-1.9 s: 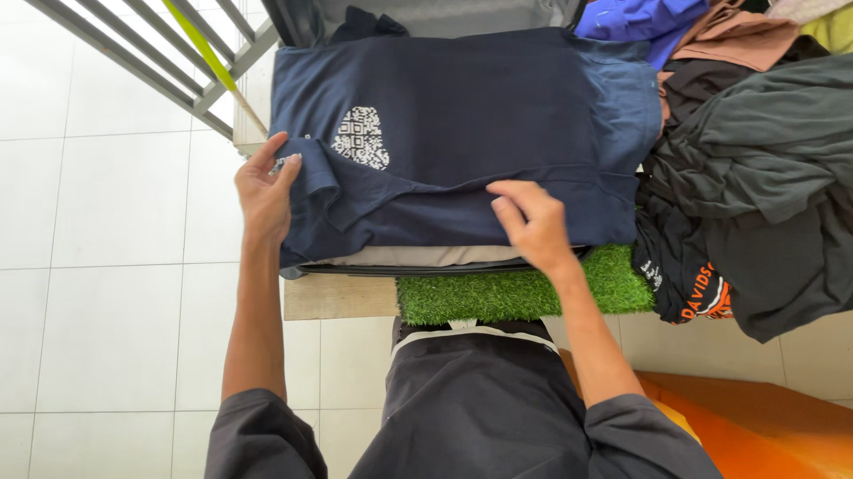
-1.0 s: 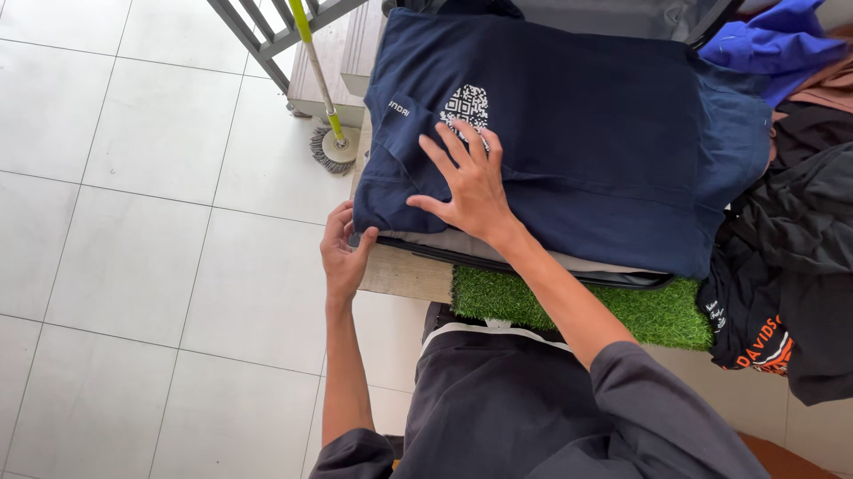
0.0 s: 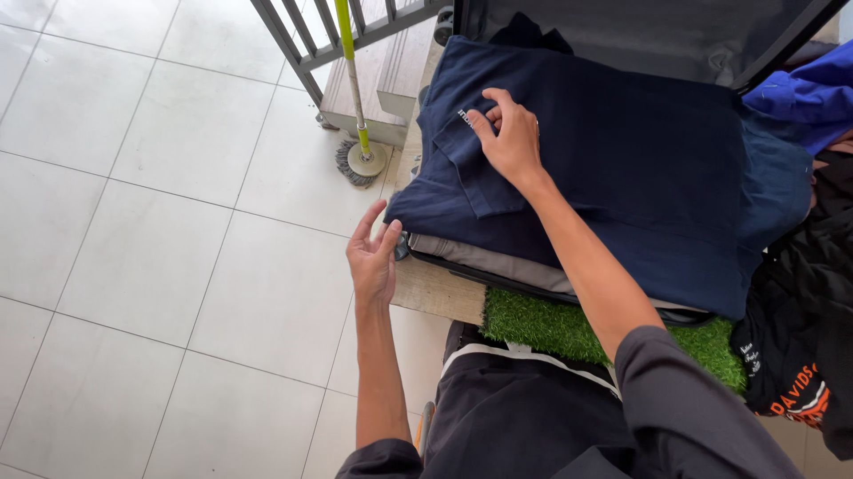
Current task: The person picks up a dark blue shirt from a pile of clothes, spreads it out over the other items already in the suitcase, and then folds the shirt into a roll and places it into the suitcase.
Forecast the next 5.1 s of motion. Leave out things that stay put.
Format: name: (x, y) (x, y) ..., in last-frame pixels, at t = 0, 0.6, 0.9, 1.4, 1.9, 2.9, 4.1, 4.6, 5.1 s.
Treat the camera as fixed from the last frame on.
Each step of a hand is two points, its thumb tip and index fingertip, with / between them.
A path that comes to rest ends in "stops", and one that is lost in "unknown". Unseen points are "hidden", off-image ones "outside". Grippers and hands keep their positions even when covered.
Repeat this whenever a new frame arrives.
left hand: (399, 226)/(386, 202) (404, 223)/(388, 200) (438, 167)/(412, 130) (497, 102)/(493, 67) (480, 110)/(467, 92) (443, 217)/(441, 179) (550, 201)/(549, 156) (555, 173)/(547, 134) (552, 80)/(535, 47)
right hand: (468, 114)/(486, 94) (453, 174)/(473, 125) (483, 137)/(484, 128) (548, 149)/(543, 105) (567, 132)/(567, 133) (517, 240)/(532, 208) (575, 235)/(625, 200) (676, 226)/(714, 199) (741, 171)/(758, 154)

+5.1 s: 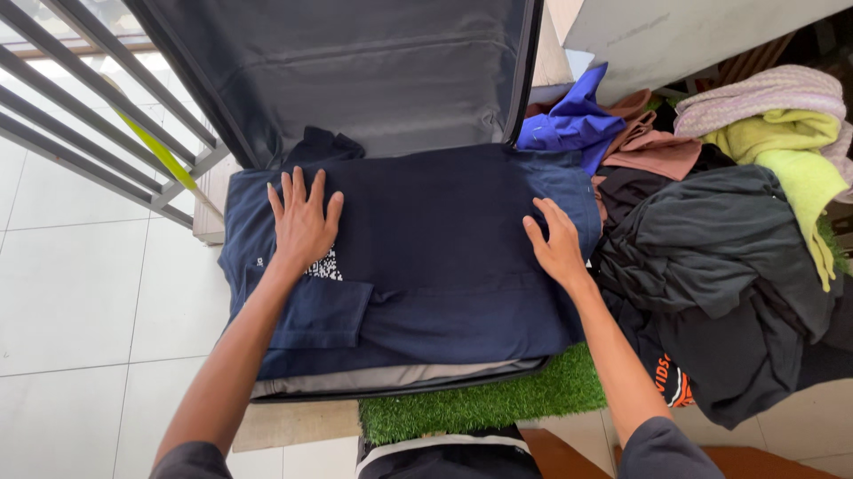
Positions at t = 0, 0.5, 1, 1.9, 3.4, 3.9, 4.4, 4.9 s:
dark blue t-shirt: (413, 259) (415, 267) (417, 275) (405, 258) (410, 296) (417, 297) (415, 296) (410, 294)
left hand: (339, 197)/(318, 171) (318, 160)/(297, 158) (311, 169)/(291, 170) (261, 126)/(251, 122) (265, 339)/(262, 329) (252, 332)/(240, 325) (246, 325)/(248, 311) (257, 334)/(253, 315)
right hand: (528, 219)/(538, 199) (522, 174)/(529, 152) (525, 180)/(523, 160) (568, 170)/(584, 163) (574, 286)/(585, 281) (575, 296)/(584, 289) (588, 304)/(595, 291) (599, 312)/(597, 295)

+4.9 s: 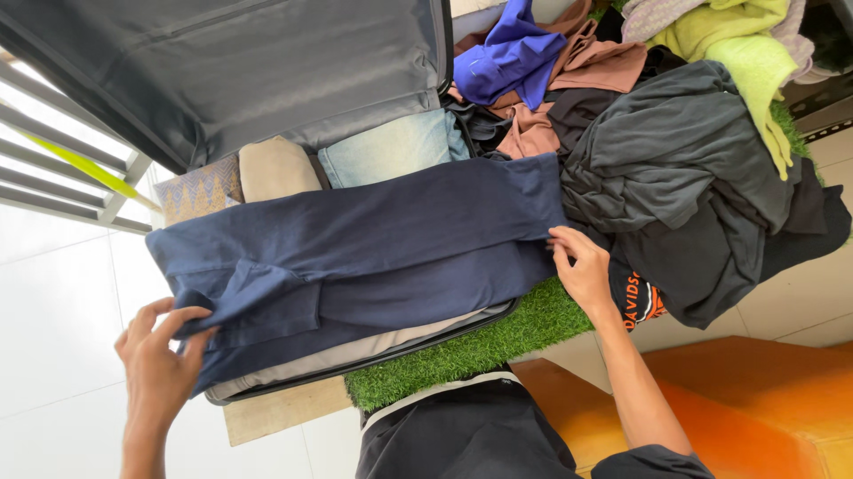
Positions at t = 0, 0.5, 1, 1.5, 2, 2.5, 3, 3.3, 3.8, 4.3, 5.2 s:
dark blue t-shirt: (363, 261) (364, 257) (357, 262) (362, 261) (365, 263) (354, 272) (363, 273) (371, 266) (371, 262) (342, 283) (333, 279)
left hand: (212, 330)/(203, 312) (432, 281)/(418, 232) (441, 282)/(425, 238) (362, 231)/(327, 198) (367, 250)/(349, 220) (246, 288)/(230, 268) (230, 280)/(185, 245) (193, 270)/(187, 256) (177, 240)/(172, 227) (273, 383)/(253, 302) (203, 335)/(171, 311)
right hand: (558, 243)/(554, 228) (541, 152)/(544, 141) (516, 204)/(524, 173) (434, 225)/(440, 180) (367, 273)/(363, 223) (311, 281)/(307, 243) (273, 308)/(274, 270) (280, 306)/(287, 283) (281, 306)/(290, 277) (274, 347)/(259, 324) (265, 283)/(261, 272)

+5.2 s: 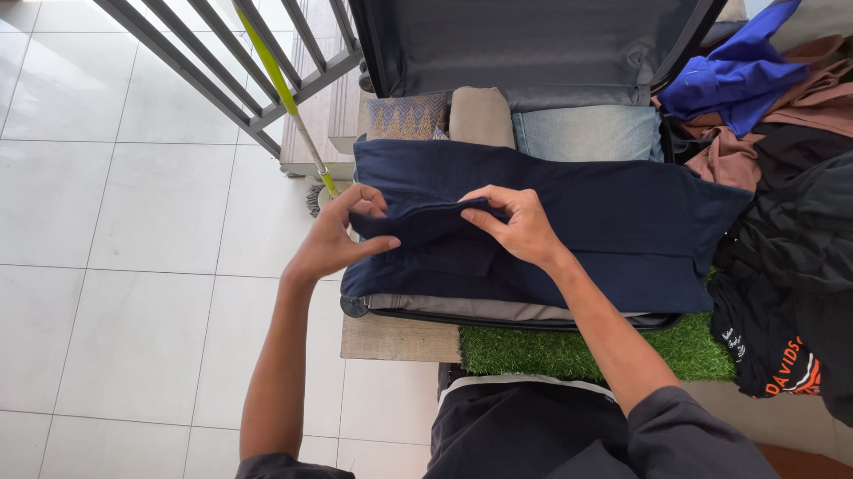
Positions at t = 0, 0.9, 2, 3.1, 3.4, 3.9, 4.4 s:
left hand: (395, 244)/(379, 212) (385, 231)/(385, 182) (452, 203)/(432, 164) (360, 158)/(352, 139) (338, 210)/(343, 210) (367, 272)/(361, 273) (359, 282)/(328, 266)
right hand: (464, 215)/(461, 203) (475, 219)/(465, 184) (448, 219)/(452, 180) stops

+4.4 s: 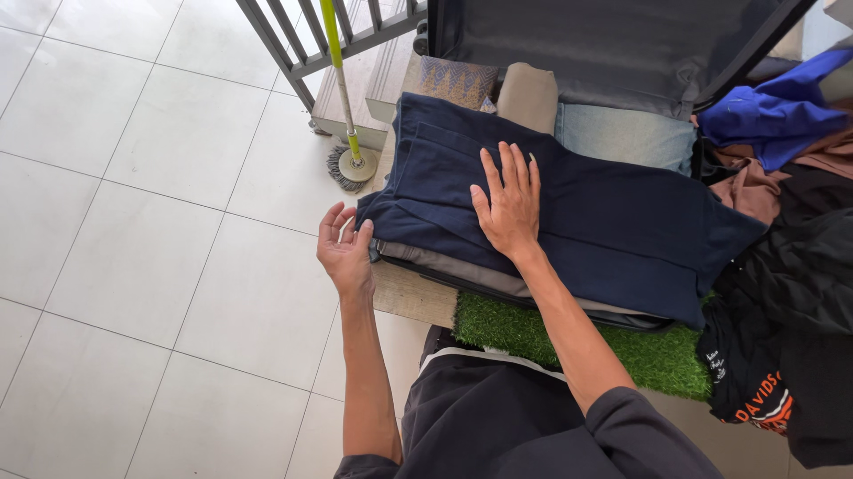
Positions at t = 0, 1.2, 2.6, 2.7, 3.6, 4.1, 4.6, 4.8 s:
dark blue t-shirt: (560, 221) (557, 207) (564, 215) (564, 213) (583, 210) (570, 210) (548, 209) (538, 207)
left hand: (371, 225)/(344, 203) (505, 243)/(491, 204) (728, 319)/(752, 274) (735, 311)/(756, 273) (815, 330)/(807, 284) (829, 249)/(781, 212) (739, 235)/(741, 207) (723, 238)/(725, 209)
right hand: (473, 187)/(483, 150) (646, 308)/(670, 288) (761, 319)/(736, 298) (768, 318)/(742, 295) (795, 304)/(787, 259) (824, 251)/(781, 214) (744, 243)/(759, 215) (742, 249)/(741, 230)

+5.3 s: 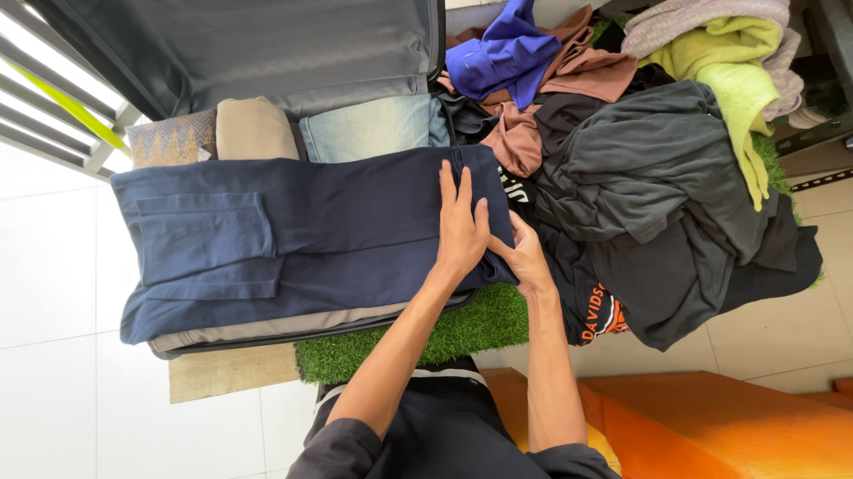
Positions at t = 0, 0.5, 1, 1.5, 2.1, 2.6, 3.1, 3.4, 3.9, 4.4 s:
dark blue t-shirt: (327, 239) (327, 242) (314, 237) (307, 237) (310, 238) (301, 244) (304, 239) (303, 242) (301, 248) (288, 257)
left hand: (481, 202)/(465, 168) (494, 198)/(467, 172) (465, 175)/(439, 163) (444, 177)/(445, 176) (427, 171)/(438, 171) (433, 215)/(412, 184) (433, 210)/(419, 185) (439, 220)/(418, 188) (438, 243)/(418, 208) (452, 195)/(394, 178)
right hand: (483, 236)/(486, 208) (477, 270)/(515, 197) (454, 270)/(489, 216) (461, 282)/(443, 248) (463, 286)/(449, 252) (460, 293)/(435, 275) (461, 286)/(443, 271) (452, 296)/(449, 275) (449, 272)/(476, 242) (419, 289)/(430, 257)

